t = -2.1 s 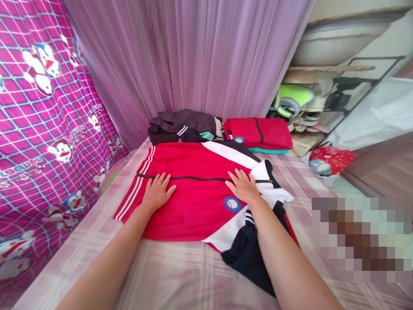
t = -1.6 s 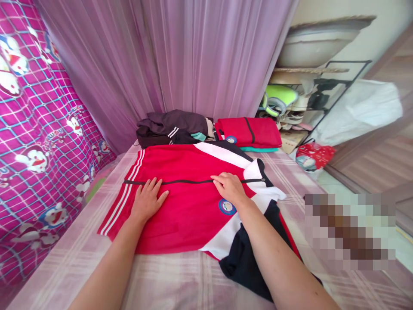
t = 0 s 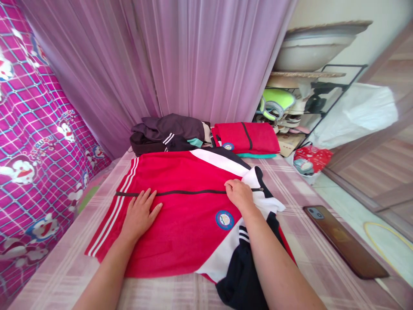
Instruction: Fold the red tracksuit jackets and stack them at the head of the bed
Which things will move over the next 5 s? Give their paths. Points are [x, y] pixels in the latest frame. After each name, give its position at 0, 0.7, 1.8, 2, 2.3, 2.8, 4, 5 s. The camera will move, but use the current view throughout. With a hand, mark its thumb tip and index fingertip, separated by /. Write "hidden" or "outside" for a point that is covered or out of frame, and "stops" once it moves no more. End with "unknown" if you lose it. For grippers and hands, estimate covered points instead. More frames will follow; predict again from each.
right hand: [228, 184]/[225, 186] [230, 184]/[227, 185] [238, 185]/[232, 185] [239, 185]/[234, 184] [239, 185]/[235, 188] [218, 202]/[209, 205] [224, 200]/[216, 203] [224, 200]/[217, 204]

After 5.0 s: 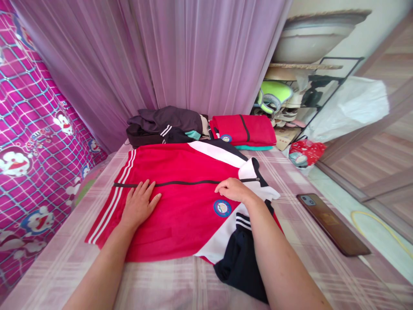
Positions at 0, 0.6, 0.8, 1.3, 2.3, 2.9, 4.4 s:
red tracksuit jacket with black sleeves and white collar: [186, 197] [186, 197] [186, 197] [186, 197] [186, 197] [186, 197] [190, 205]
left hand: [157, 195]/[155, 183] [158, 195]/[154, 183] [158, 195]/[154, 183] [158, 194]/[154, 183] [159, 194]/[154, 182] [156, 194]/[157, 184] [111, 239]/[120, 232]
right hand: [222, 190]/[215, 194] [228, 185]/[222, 189] [229, 185]/[223, 188] [233, 184]/[228, 187] [231, 179]/[227, 182] [261, 202]/[252, 199] [273, 125]/[272, 120]

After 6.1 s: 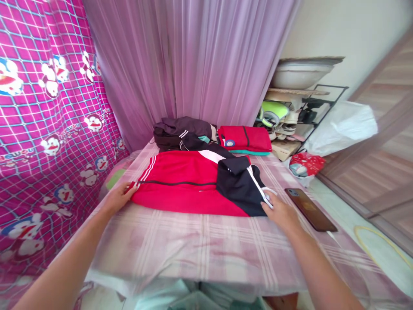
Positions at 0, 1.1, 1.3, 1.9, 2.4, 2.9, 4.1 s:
left hand: [138, 186]/[135, 186] [176, 195]/[177, 187] [180, 198]/[181, 188] [158, 190]/[165, 190] [158, 184]/[159, 185] [169, 194]/[171, 186] [149, 191]/[150, 187]
right hand: [264, 202]/[263, 192] [230, 201]/[229, 191] [230, 201]/[229, 191] [230, 201]/[229, 192] [230, 201]/[230, 192] [228, 199]/[226, 188] [261, 187]/[261, 186]

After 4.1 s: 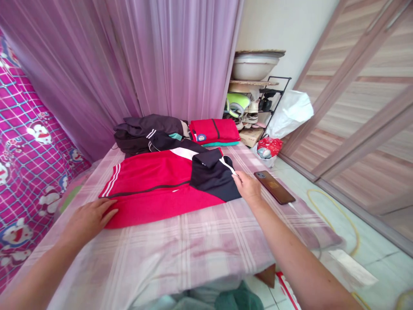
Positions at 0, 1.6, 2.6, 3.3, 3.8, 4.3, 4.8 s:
left hand: [114, 209]/[116, 203] [175, 158]/[171, 150] [166, 156]/[160, 152] [171, 153]/[167, 151] [129, 129]/[126, 129] [111, 178]/[113, 181] unknown
right hand: [233, 177]/[234, 175] [237, 182]/[235, 175] [244, 182]/[242, 183] [239, 191]/[240, 191] [240, 190]/[234, 188] stops

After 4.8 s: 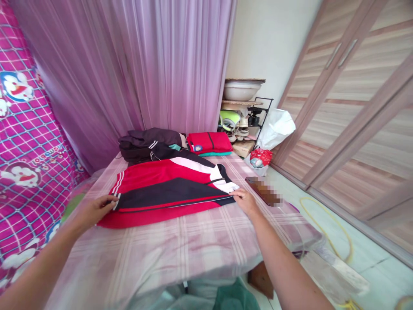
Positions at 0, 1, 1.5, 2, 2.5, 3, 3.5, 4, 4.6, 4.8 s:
right hand: [234, 195]/[228, 194] [161, 197]/[163, 188] [200, 194]/[200, 185] [201, 191]/[202, 186] [170, 194]/[172, 185] [213, 193]/[210, 187] [238, 206]/[228, 204] [235, 198]/[228, 199] [241, 199]/[233, 202] [231, 193]/[226, 194]

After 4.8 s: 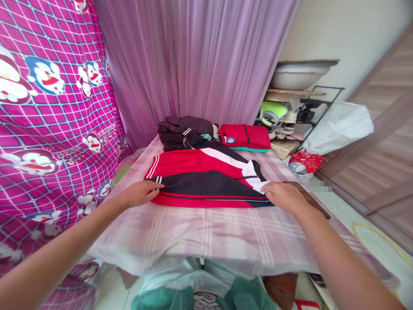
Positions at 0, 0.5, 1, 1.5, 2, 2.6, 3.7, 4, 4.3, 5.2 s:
left hand: [159, 192]/[166, 188] [181, 186]/[180, 177] [181, 185]/[180, 177] [180, 185]/[180, 181] [164, 183]/[165, 175] [166, 183]/[164, 177] [178, 182]/[178, 177] stops
right hand: [264, 192]/[257, 192] [198, 183]/[199, 175] [250, 191]/[246, 184] [251, 191]/[248, 185] stops

